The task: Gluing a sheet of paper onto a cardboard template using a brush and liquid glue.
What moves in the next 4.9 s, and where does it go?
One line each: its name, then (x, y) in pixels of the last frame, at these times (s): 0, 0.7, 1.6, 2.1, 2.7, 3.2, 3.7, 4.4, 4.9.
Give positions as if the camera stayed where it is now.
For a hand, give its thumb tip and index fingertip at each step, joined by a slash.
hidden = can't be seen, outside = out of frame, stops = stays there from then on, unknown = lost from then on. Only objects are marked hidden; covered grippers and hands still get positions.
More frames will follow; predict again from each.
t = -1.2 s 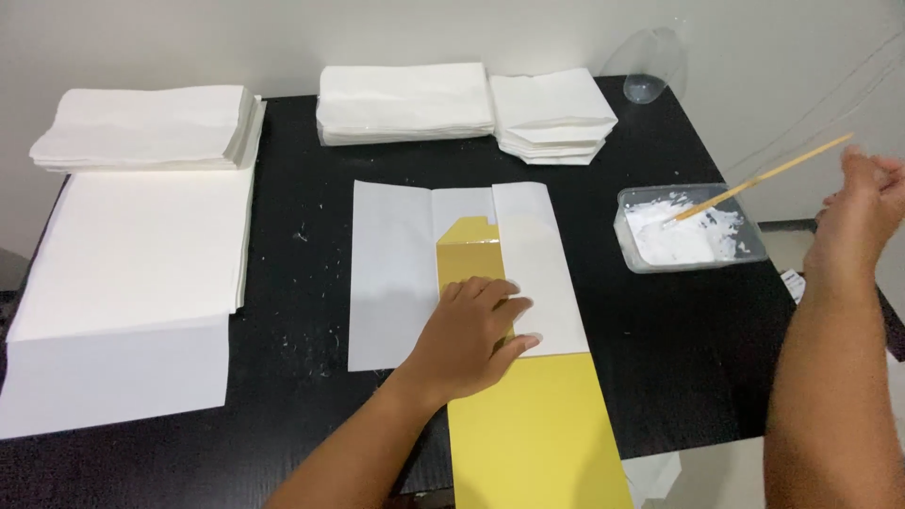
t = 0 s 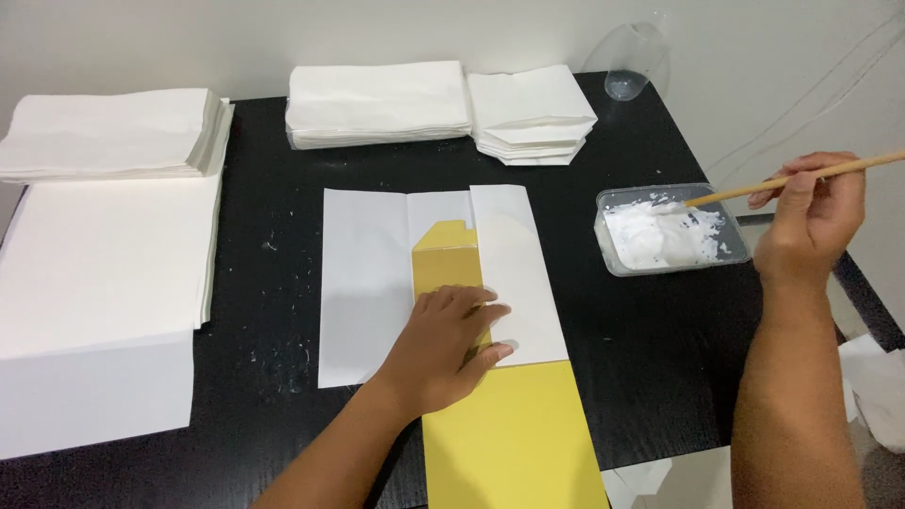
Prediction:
long wooden-handled glue brush: (782, 182) (784, 180) (796, 176) (794, 180) (806, 175) (800, 174) (802, 175) (797, 171) (813, 180)
right hand: (800, 167)/(791, 170) (797, 168)/(787, 168) (791, 164)/(788, 169) (795, 164)/(792, 169) (792, 169)/(783, 168) (785, 170)/(778, 171) (790, 168)/(783, 169) (777, 166)/(773, 171) (800, 173)/(795, 174)

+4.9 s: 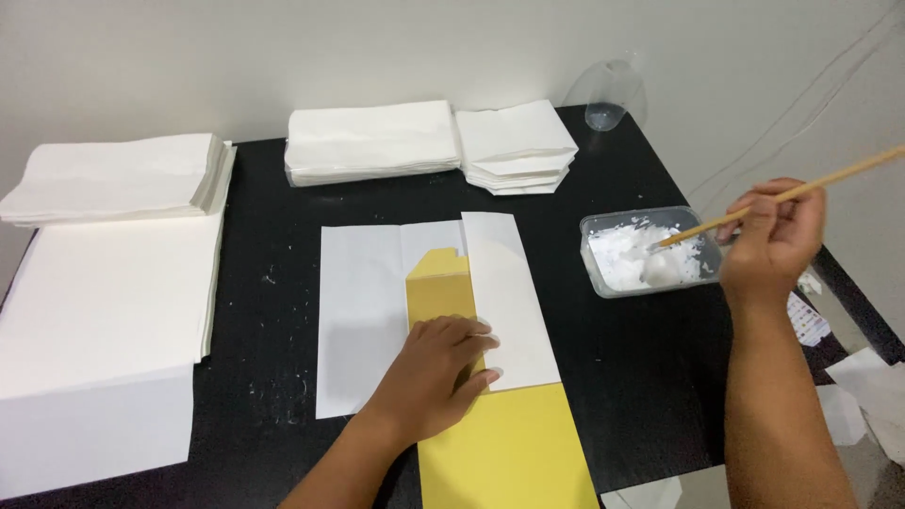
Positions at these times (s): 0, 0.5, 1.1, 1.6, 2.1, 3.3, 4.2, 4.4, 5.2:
long wooden-handled glue brush: (778, 199) (789, 189) (795, 189) (803, 197) (798, 201) (786, 203) (747, 212) stops
left hand: (495, 375)/(497, 350) (495, 375)/(497, 348) (493, 376)/(497, 349) (493, 375)/(497, 349) (493, 374)/(497, 347) (498, 372)/(501, 333) (507, 390)/(507, 336) stops
right hand: (766, 193)/(762, 194) (764, 191)/(766, 192) (774, 189)/(775, 191) (794, 189)/(793, 191) (818, 186)/(812, 187) (821, 189)/(809, 186) (814, 196)/(806, 191) (805, 198)/(798, 198) (821, 193)/(805, 188)

